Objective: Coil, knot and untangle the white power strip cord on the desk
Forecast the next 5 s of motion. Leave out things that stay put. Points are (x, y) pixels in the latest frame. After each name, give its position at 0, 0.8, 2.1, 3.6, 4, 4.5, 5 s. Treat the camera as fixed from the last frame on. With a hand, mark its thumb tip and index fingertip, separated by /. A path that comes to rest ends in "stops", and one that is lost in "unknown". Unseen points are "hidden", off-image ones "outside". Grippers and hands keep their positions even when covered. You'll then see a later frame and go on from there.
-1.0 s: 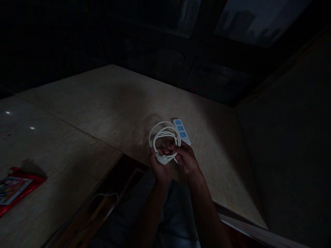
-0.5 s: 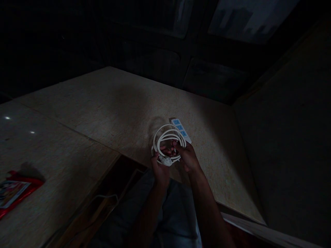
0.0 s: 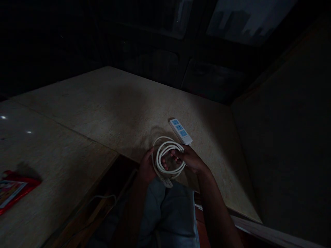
white power strip with cord: (173, 150) (173, 152) (173, 150) (153, 111) (165, 106) (166, 110) (170, 127)
left hand: (155, 148)/(162, 154) (162, 149)/(164, 162) (162, 147)/(159, 158) (126, 104)/(125, 120) (137, 88)/(138, 105) (132, 93)/(135, 110) (145, 108)/(153, 126)
right hand: (171, 151)/(171, 153) (169, 155)/(169, 154) (169, 155)/(171, 155) (185, 119)/(184, 125) (181, 132)/(180, 130) (190, 118)/(186, 124) (184, 126)/(181, 126)

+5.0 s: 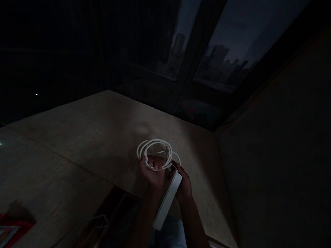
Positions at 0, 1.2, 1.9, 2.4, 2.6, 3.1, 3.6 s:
white power strip with cord: (164, 167) (182, 174) (206, 195) (210, 199) (208, 198) (201, 199) (188, 197)
right hand: (176, 164)/(173, 162) (188, 167)/(188, 167) (207, 182)/(206, 183) (208, 184)/(206, 182) (208, 184)/(206, 181) (206, 186)/(206, 183) (196, 189)/(196, 189)

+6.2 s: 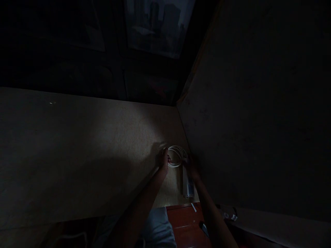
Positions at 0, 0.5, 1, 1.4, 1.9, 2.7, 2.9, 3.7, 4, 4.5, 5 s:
left hand: (167, 147)/(168, 155) (167, 158)/(164, 154) (175, 163)/(173, 151) (170, 163)/(173, 150) (170, 166)/(171, 150) (132, 179)/(137, 175) (131, 181)/(137, 178) (130, 181)/(136, 181) (130, 182)/(136, 181) (130, 181)/(136, 180) (131, 179)/(136, 178)
right hand: (182, 158)/(183, 152) (183, 159)/(182, 153) (181, 163)/(182, 153) (171, 166)/(168, 156) (172, 168)/(169, 163) (148, 185)/(145, 178) stops

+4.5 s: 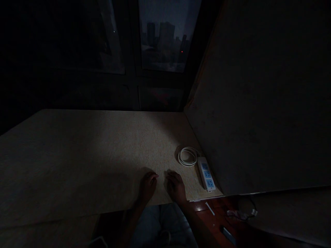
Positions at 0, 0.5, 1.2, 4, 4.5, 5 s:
white power strip with cord: (197, 164) (197, 164) (197, 164) (195, 165) (164, 170) (130, 177)
left hand: (154, 179)/(159, 178) (154, 177)/(158, 176) (155, 178)/(159, 176) (154, 179)/(158, 178) (142, 176)/(142, 171) (104, 183)/(103, 180)
right hand: (170, 182)/(165, 178) (170, 182)/(166, 177) (171, 182)/(166, 178) (190, 158)/(194, 159) (162, 163)/(163, 163) (133, 166)/(134, 166)

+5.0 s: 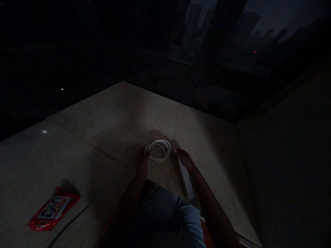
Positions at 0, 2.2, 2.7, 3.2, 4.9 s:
white power strip with cord: (167, 157) (170, 153) (171, 156) (174, 158) (178, 158)
left hand: (149, 151)/(148, 148) (158, 165)/(160, 159) (160, 164)/(161, 155) (143, 156)/(142, 153) (146, 155)/(146, 152)
right hand: (174, 150)/(172, 151) (157, 174)/(155, 156) (170, 182)/(166, 175) (196, 177)/(192, 169) (241, 167)/(243, 168)

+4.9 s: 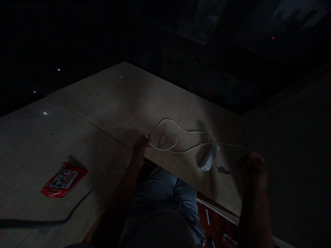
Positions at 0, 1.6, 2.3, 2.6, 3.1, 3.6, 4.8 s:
white power strip with cord: (182, 143) (180, 143) (188, 148) (188, 148) (183, 148) (183, 151) (188, 150)
left hand: (150, 138)/(149, 136) (172, 159)/(172, 162) (164, 161)/(165, 166) (166, 160)/(166, 159) (160, 154)/(161, 153) (171, 161)/(170, 155) (166, 154)/(164, 155)
right hand: (245, 154)/(246, 155) (198, 116)/(199, 110) (244, 121)/(252, 120) (235, 127)/(243, 125) (207, 161)/(199, 151) (213, 184)/(199, 167) (244, 127)/(250, 131)

